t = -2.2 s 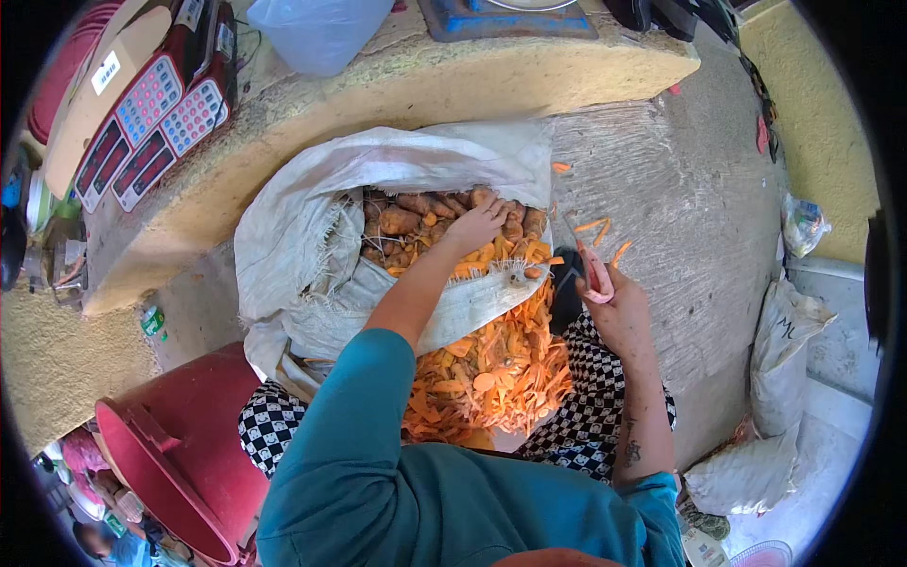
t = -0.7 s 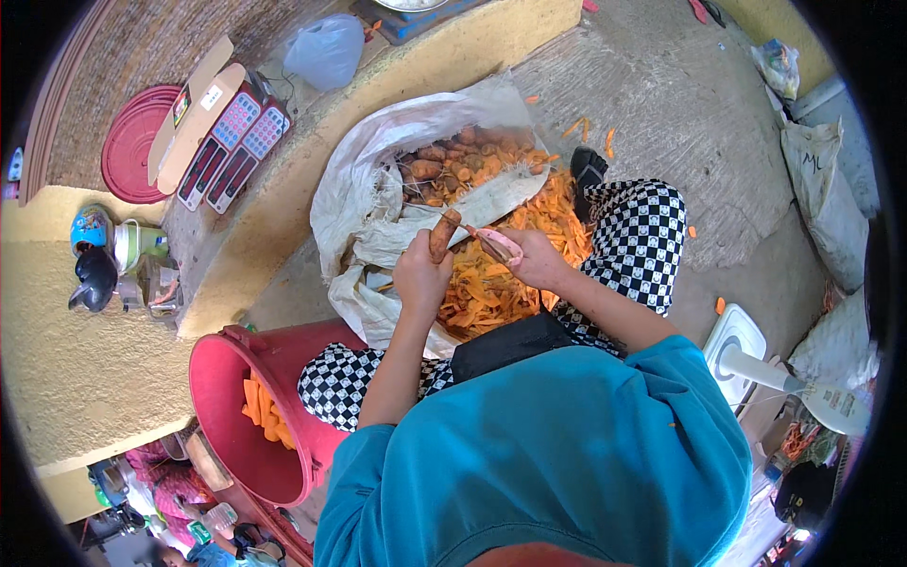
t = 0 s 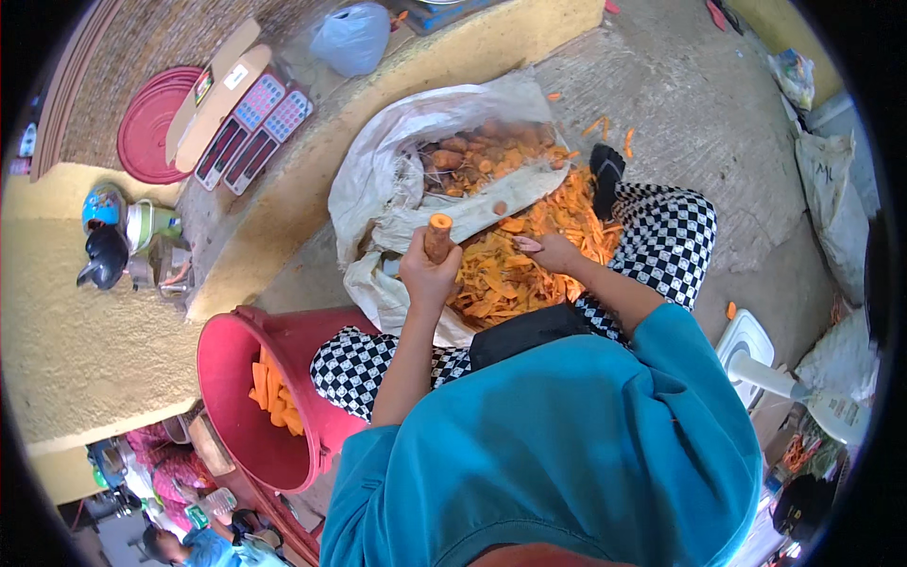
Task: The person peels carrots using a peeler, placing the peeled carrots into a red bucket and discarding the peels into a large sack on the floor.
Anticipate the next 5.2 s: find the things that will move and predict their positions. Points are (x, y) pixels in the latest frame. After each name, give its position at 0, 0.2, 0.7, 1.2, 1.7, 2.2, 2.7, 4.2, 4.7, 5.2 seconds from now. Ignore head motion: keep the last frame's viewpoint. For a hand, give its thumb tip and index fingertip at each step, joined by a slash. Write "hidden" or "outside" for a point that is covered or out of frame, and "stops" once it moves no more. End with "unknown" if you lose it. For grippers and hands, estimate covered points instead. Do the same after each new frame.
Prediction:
large carrot: (438, 238) (434, 249) (441, 240) (450, 240) (437, 247) (442, 242) (441, 250) (468, 271) stops
pink Y-shaped peeler: (529, 244) (525, 252) (510, 258) (503, 250) (519, 244) (498, 265) (526, 237) (474, 252) (474, 265) (470, 237)
small knife with a red-pink handle: (510, 240) (506, 247) (473, 237) (472, 234) (485, 221) (459, 241) (500, 228) (483, 263) stops
left hand: (454, 246)/(442, 238) (451, 248)/(437, 238) (453, 249)/(439, 244) (456, 251)/(441, 247) (450, 248)/(437, 240) (456, 248)/(440, 240) (455, 249)/(439, 241) (448, 231)/(471, 227) stops
right hand: (526, 250)/(537, 256) (523, 257)/(531, 256) (502, 266)/(487, 239) (494, 255)/(493, 242) (506, 250)/(501, 227) (484, 269)/(484, 251) (520, 243)/(530, 241) (455, 227)/(483, 223) (457, 240)/(476, 235) (457, 211)/(476, 215)

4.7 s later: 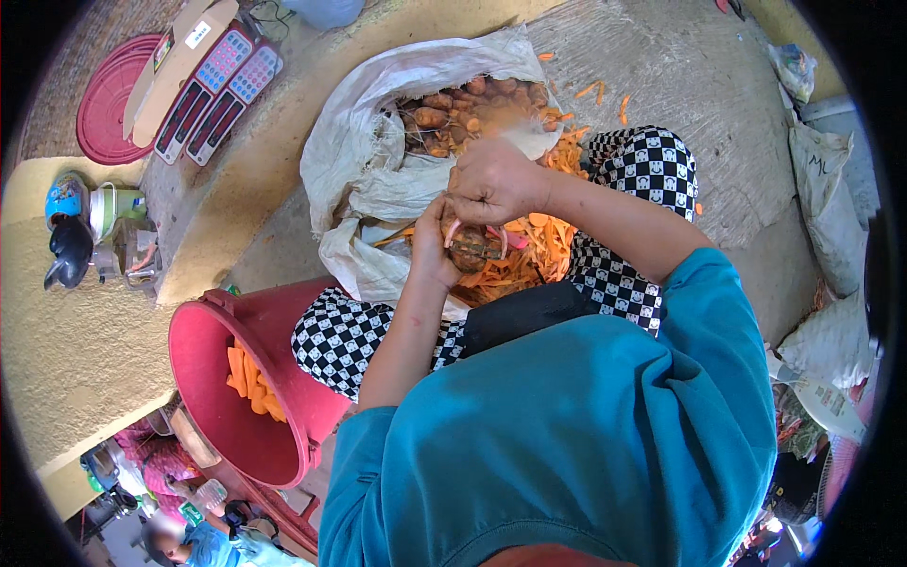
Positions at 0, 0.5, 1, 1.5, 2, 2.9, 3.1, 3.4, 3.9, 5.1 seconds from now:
large carrot: (468, 245) (465, 245) (445, 223) (455, 234) (445, 224) (447, 229) (450, 230) (452, 232) (454, 235) (462, 234)
pink Y-shaped peeler: (476, 234) (470, 201) (469, 216) (469, 232) (468, 240) (465, 232) (463, 232) (465, 239) hidden hidden
left hand: (440, 195)/(468, 193) (437, 198)/(467, 197) (417, 192)/(456, 188) (433, 194)/(459, 192) (424, 189)/(447, 186) (428, 194)/(455, 189) (431, 193)/(457, 188) (431, 196)/(457, 190) (436, 204)/(474, 197) (447, 208)/(483, 200)
right hand: (457, 206)/(478, 199) (456, 172)/(477, 177) (473, 112)/(495, 117) (454, 202)/(477, 198) (447, 205)/(472, 204) (445, 199)/(472, 198) (444, 194)/(476, 195) (446, 205)/(474, 205) (489, 99)/(504, 110) (498, 102)/(516, 111)

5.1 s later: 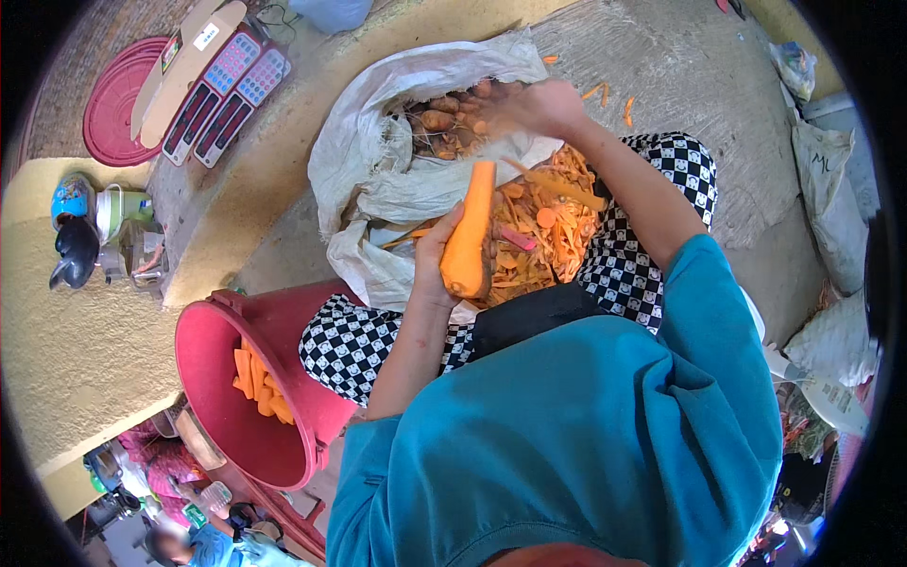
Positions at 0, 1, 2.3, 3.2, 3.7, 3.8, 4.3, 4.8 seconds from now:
pink Y-shaped peeler: hidden (485, 216) (485, 229) (494, 187) (489, 231) (491, 217) (491, 221) (490, 226)
left hand: (456, 208)/(492, 200) (455, 197)/(482, 195) (454, 194)/(482, 196) (457, 194)/(486, 193) (468, 197)/(493, 198) (464, 198)/(488, 193) (474, 199)/(507, 199) (462, 190)/(492, 197)
right hand: (505, 104)/(523, 113) (471, 188)/(496, 191) (469, 192)/(498, 196) (486, 144)/(505, 151) (476, 195)/(500, 197) (482, 183)/(506, 186) (521, 109)/(536, 110) (479, 191)/(503, 194)

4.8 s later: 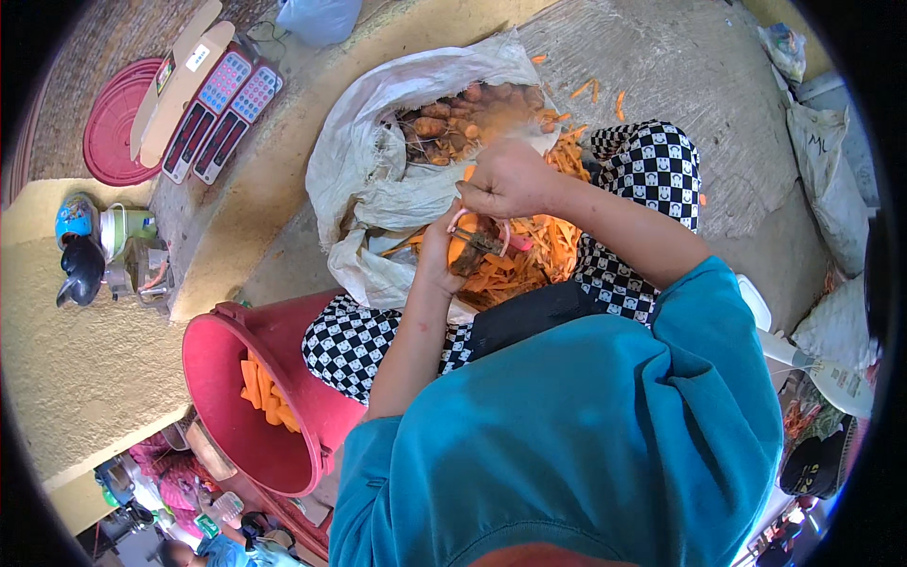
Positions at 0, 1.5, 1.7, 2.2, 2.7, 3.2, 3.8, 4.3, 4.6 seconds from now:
pink Y-shaped peeler: (479, 228) hidden (478, 147) (479, 224) (482, 146) (484, 227) (486, 164) (483, 220) (483, 212)
left hand: (452, 195)/(481, 200) (458, 206)/(495, 203) (450, 200)/(486, 199) (454, 209)/(480, 202) (449, 203)/(484, 200) (458, 208)/(483, 204) (447, 202)/(483, 202) (451, 211)/(479, 208) (458, 213)/(490, 209)
right hand: (466, 195)/(491, 196) (498, 110)/(515, 112) (488, 126)/(505, 130) (464, 188)/(489, 193) (488, 125)/(503, 130) (471, 192)/(495, 194) (486, 135)/(502, 137) (469, 186)/(489, 188) (505, 112)/(524, 117)

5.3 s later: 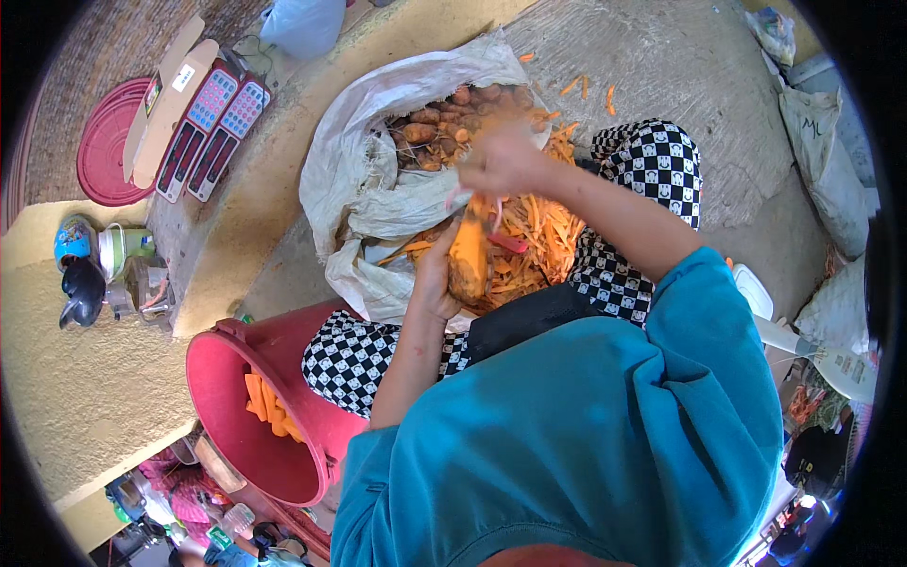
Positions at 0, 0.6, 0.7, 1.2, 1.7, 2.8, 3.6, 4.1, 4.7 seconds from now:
large carrot: (468, 254) (458, 247) (458, 253) (462, 239) (433, 233) (481, 213) (452, 218) stops
pink Y-shaped peeler: (476, 203) (468, 223) (465, 239) (488, 241) (501, 242) (532, 194) (532, 202) (515, 215) (504, 218)
small knife with a red-pink handle: (509, 244) (509, 244) (509, 244) (509, 244) hidden (499, 181) (480, 263) (467, 276) (451, 290)
left hand: (455, 226)/(483, 227) (445, 224)/(474, 217) (440, 216)/(466, 212) (447, 222)/(484, 215) (414, 215)/(429, 210) (490, 222)/(480, 183) (456, 244)/(440, 222) (435, 239)/(426, 231) (439, 240)/(435, 235)
right hand: (461, 174)/(487, 177) (455, 184)/(476, 189) (449, 206)/(475, 208) (499, 115)/(517, 116) (503, 253)/(511, 232) (513, 176)/(498, 180) (516, 222)/(506, 188) (505, 232)/(496, 205) (489, 220)/(505, 236)

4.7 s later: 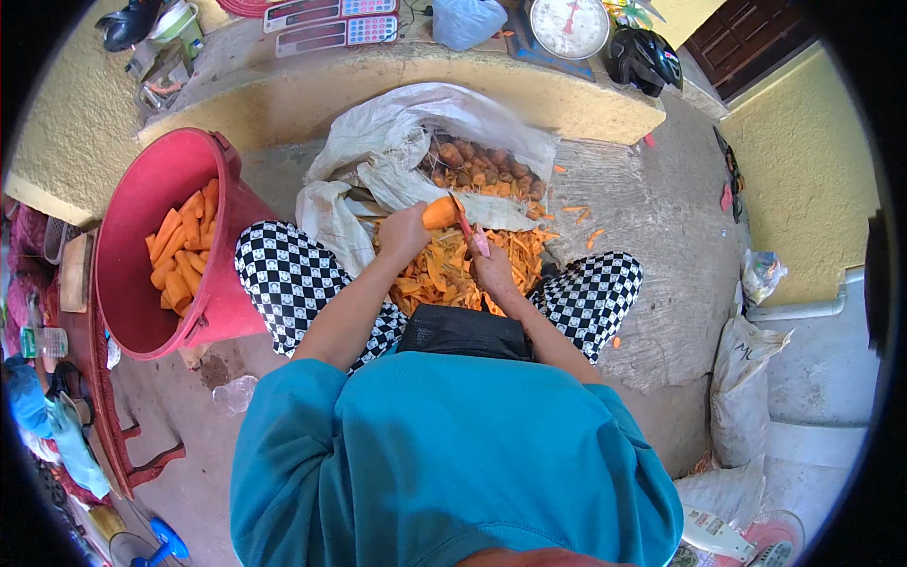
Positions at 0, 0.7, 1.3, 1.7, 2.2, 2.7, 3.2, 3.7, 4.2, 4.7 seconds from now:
large carrot: (438, 214) (435, 215) (432, 225) (423, 234) (432, 248) (429, 233) (434, 242) (433, 244) (432, 259) (424, 234)
pink Y-shaped peeler: (480, 242) (476, 246) (467, 250) (460, 256) (476, 252) (504, 241) (476, 251) (477, 258) (497, 239) (470, 253)
small knife with a red-pink handle: (463, 221) (464, 226) (463, 236) (463, 242) (478, 231) (498, 217) (463, 232) (463, 237) (490, 222) (472, 231)
left hand: (419, 227)/(420, 220) (417, 220)/(417, 212) (413, 225)/(414, 217) (409, 244)/(410, 232) (426, 281)/(438, 261) (430, 205)/(449, 223) (429, 213)/(450, 233) (433, 215)/(454, 247) (433, 230)/(445, 265) (415, 202)/(442, 226)
right hand: (471, 235)/(470, 257) (467, 242)/(465, 265) (458, 247)/(453, 268) (458, 253)/(457, 246) (473, 254)/(470, 247) (492, 238)/(496, 226) (470, 252)/(471, 237) (468, 261)/(471, 247) (488, 239)/(489, 235) (466, 251)/(462, 240)

